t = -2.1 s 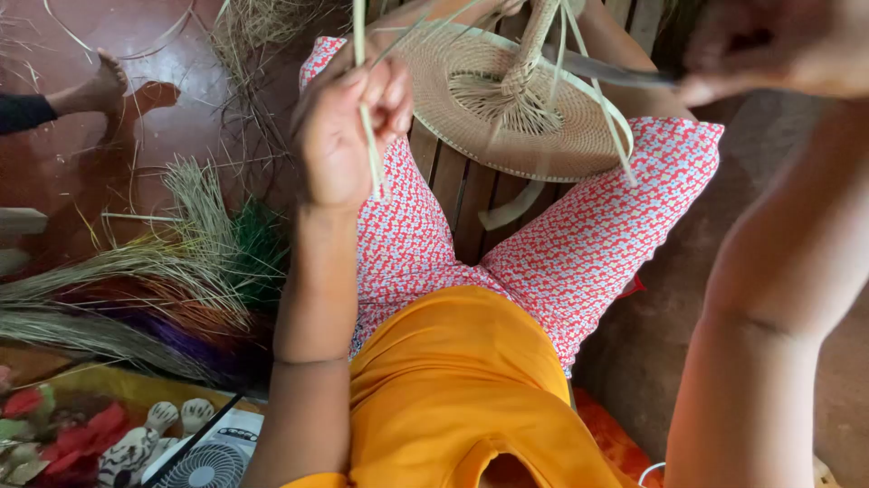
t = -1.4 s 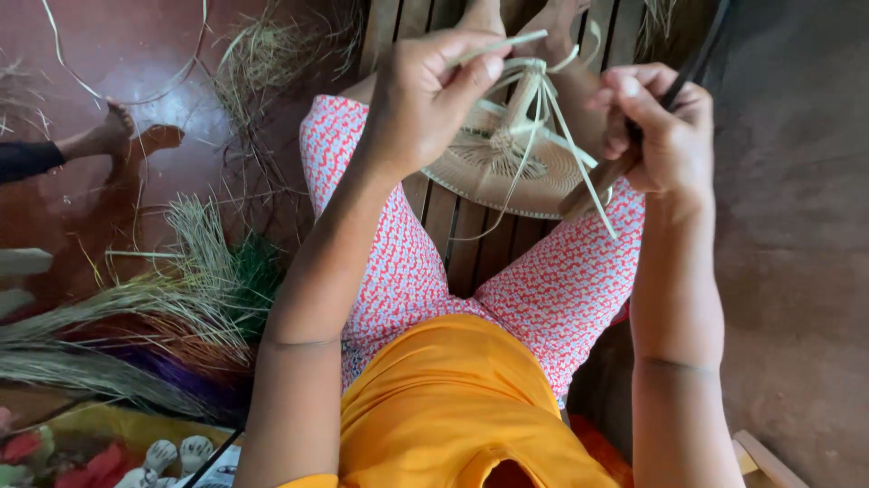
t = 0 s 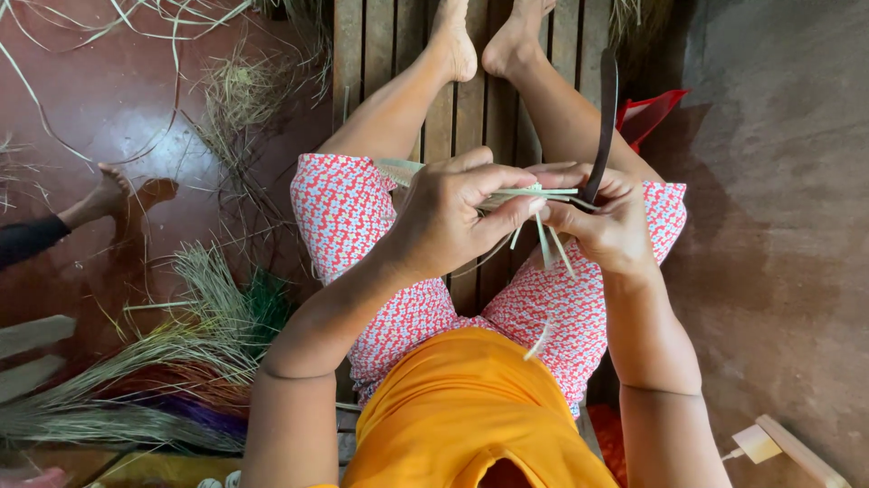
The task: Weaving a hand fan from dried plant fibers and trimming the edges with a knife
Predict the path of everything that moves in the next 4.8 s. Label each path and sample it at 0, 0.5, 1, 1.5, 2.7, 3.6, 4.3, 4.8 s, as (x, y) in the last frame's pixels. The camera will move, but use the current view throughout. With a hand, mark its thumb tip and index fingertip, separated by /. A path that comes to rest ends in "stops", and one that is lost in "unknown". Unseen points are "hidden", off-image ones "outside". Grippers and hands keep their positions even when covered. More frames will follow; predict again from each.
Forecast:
woven hand fan: (496, 190) (497, 194) (502, 194) (506, 198) (503, 191) (521, 199) stops
knife with wooden handle: (597, 169) (598, 168) (590, 170) (592, 164) (592, 174) (648, 144) (678, 164) (624, 192)
left hand: (532, 200)/(537, 181) (526, 200)/(540, 188) (531, 196)/(541, 195) (531, 210)/(539, 186) (526, 185)/(534, 178) (543, 185)/(522, 174) (535, 179)/(498, 179) (551, 171)/(550, 158)
right hand: (523, 212)/(532, 180) (545, 199)/(535, 179) (540, 185)/(539, 195) (548, 176)/(534, 182) (520, 210)/(535, 179) (563, 152)/(580, 146) (600, 194)/(589, 184) (577, 217)/(572, 229)

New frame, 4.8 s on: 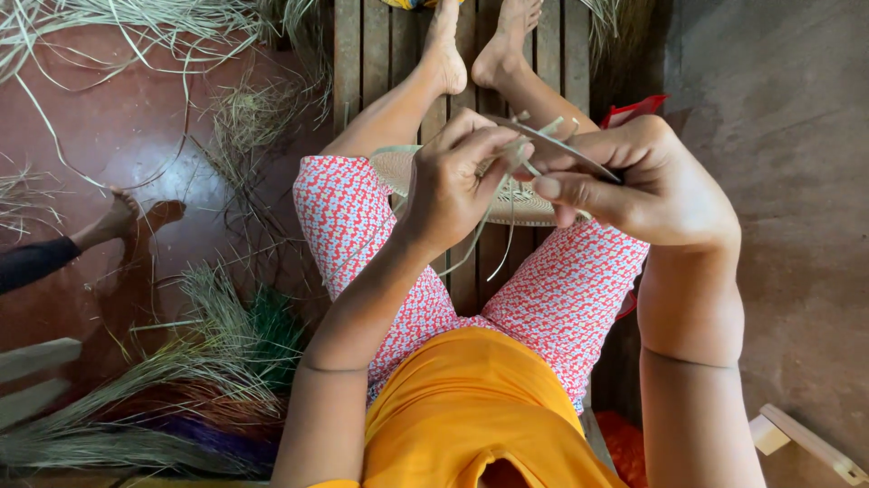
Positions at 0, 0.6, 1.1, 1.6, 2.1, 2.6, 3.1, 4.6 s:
woven hand fan: (508, 190) (499, 188) (475, 185) (487, 186) stops
knife with wooden handle: (584, 160) (552, 130) (513, 197) (592, 277) (673, 339) (592, 314) (651, 303) (550, 118)
red bag: (635, 113) (635, 113) (635, 113) (635, 113) (635, 113) (671, 212) (706, 201) (627, 147)
small bunch of fiber offcuts: hidden hidden hidden hidden hidden (676, 241) (631, 266) hidden
left hand: (522, 150)/(521, 140) (487, 131)/(485, 132) (473, 107)/(479, 123) (430, 106)/(435, 116) (499, 290)/(495, 305) (676, 246)/(677, 263) (675, 253)/(641, 258) (489, 92)/(482, 100)
right hand: (544, 186)/(542, 199) (505, 166)/(502, 117) (484, 197)/(481, 180) (548, 284)/(597, 217) (685, 301)/(688, 294) (596, 305)/(592, 295) (676, 274)/(686, 265) (521, 99)/(537, 115)

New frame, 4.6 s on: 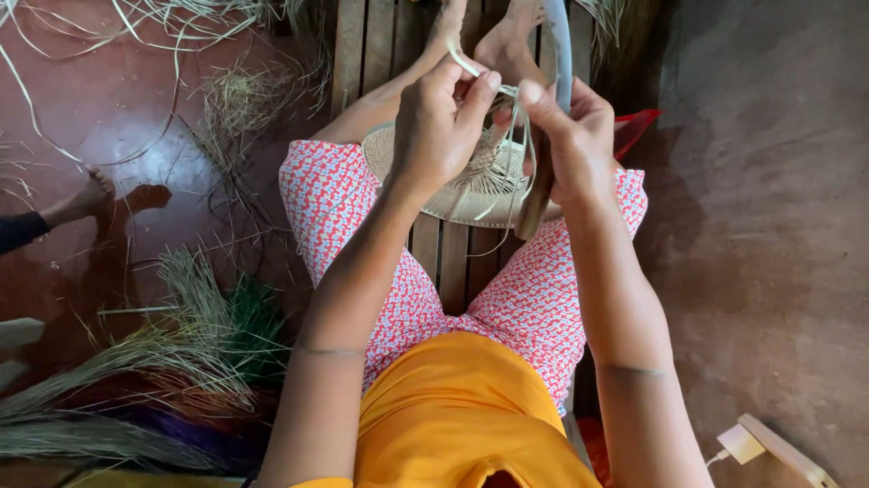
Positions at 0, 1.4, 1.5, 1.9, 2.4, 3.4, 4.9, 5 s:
knife with wooden handle: (554, 108) (566, 186) (592, 186) (570, 157) (548, 59) outside (663, 245) (652, 266)
pale fiber offcut: hidden hidden hidden hidden hidden hidden (736, 149) (694, 189)
left hand: (494, 76)/(486, 85) (514, 132)/(524, 130) (515, 128)/(520, 128) (516, 108)/(517, 110) (518, 102)/(517, 101) (519, 101)/(512, 100) (499, 90)/(492, 95) (493, 96)/(482, 109)
right hand: (526, 86)/(541, 105) (527, 190)/(549, 189) (579, 185)/(579, 181) (589, 138)/(591, 129) (559, 88)/(558, 64) (545, 18)/(550, 56) (708, 182)/(696, 183) (674, 212)/(669, 215)

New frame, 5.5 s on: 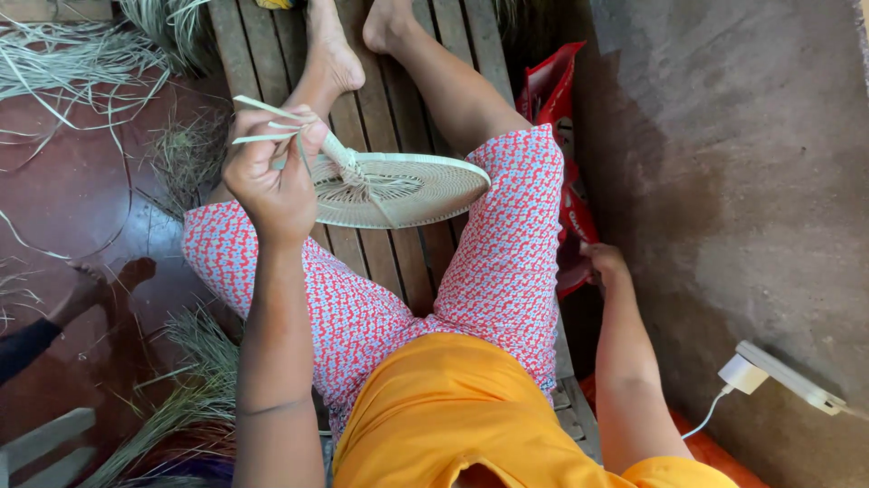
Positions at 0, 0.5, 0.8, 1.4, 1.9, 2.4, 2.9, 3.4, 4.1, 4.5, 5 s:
woven hand fan: (373, 187) (384, 182) (387, 181) (349, 195) (345, 203) (347, 202) (348, 202) (345, 201) (363, 191) (361, 193) (344, 205)
knife with wooden handle: (595, 268) (624, 294) (603, 268) (494, 131) (281, 73) (290, 101) (276, 91) (428, 221) (588, 248) (606, 233) (412, 128)
red bag: (568, 163) (583, 162) (582, 149) (491, 114) stops
left hand: (323, 120)/(314, 128) (332, 115)/(323, 119) (338, 103)/(331, 113) (332, 105)/(331, 101) (335, 108)/(333, 108) (333, 110)/(333, 108) (338, 111)/(335, 105) (332, 103)/(330, 99) (322, 96)/(317, 104) stops
right hand: (578, 242)/(579, 249) (623, 244)/(625, 251) (602, 252)/(621, 251) (519, 140)/(520, 127) (316, 81)/(329, 74) (310, 109)/(318, 95) (300, 101)/(311, 88) (419, 143)/(428, 139) (596, 252)/(595, 258) (615, 228)/(603, 239) (442, 142)/(440, 146)

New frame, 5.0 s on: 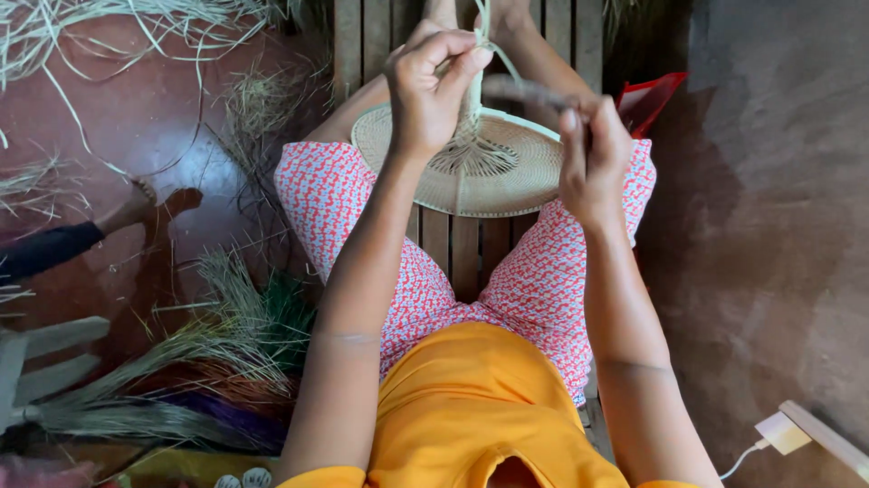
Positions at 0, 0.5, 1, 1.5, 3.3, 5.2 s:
woven hand fan: (466, 156) (463, 153) (464, 155) (463, 155) (511, 148) (203, 336)
knife with wooden handle: (550, 98) (537, 53) (492, 29) (448, 26) (632, 276) (540, 160)
left hand: (484, 50)/(479, 48) (486, 48)/(482, 50) (492, 46)/(489, 45) (490, 46)/(490, 44) (483, 77)/(487, 69) outside
right hand: (577, 116)/(570, 121) (575, 66)/(572, 83) (507, 41)/(526, 50) (490, 26)/(500, 48) (622, 285)/(638, 286) (542, 22)/(546, 5)

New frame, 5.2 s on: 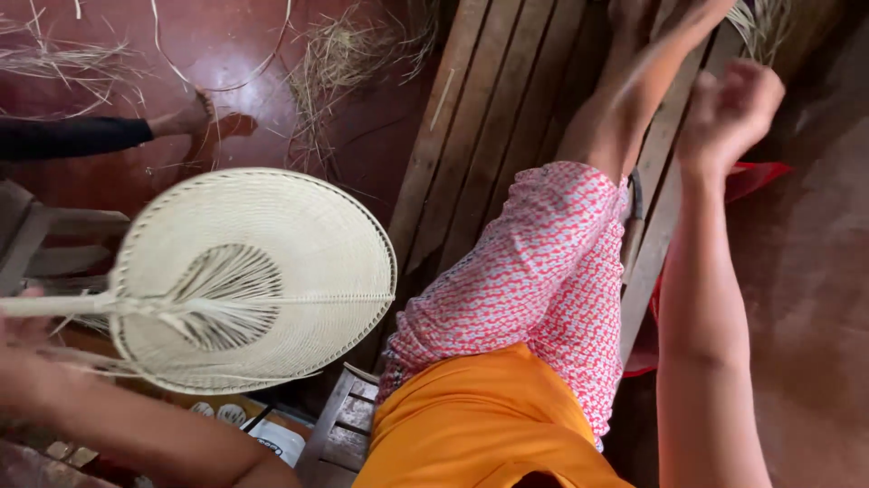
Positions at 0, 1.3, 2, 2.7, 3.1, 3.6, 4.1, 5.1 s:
woven hand fan: (251, 285) (322, 288) (528, 283) (564, 347) (583, 400) (589, 386) (580, 381) (587, 377)
small wooden stick: (443, 98) (427, 103) outside (567, 304) (554, 322) (560, 329) (561, 318) (581, 308)
left hand: outside (118, 249)/(122, 252) (438, 144)/(427, 135) (547, 225)/(538, 225) (561, 283)/(564, 268) (554, 275)/(564, 270) (556, 274)/(567, 253) (587, 233)/(589, 236)
right hand: (714, 82)/(729, 67) (448, 108)/(442, 101) outside/(867, 85) (567, 286)/(571, 259) (564, 322)/(568, 297) (563, 328)/(571, 305) (569, 318)/(572, 292) (585, 287)/(588, 270)

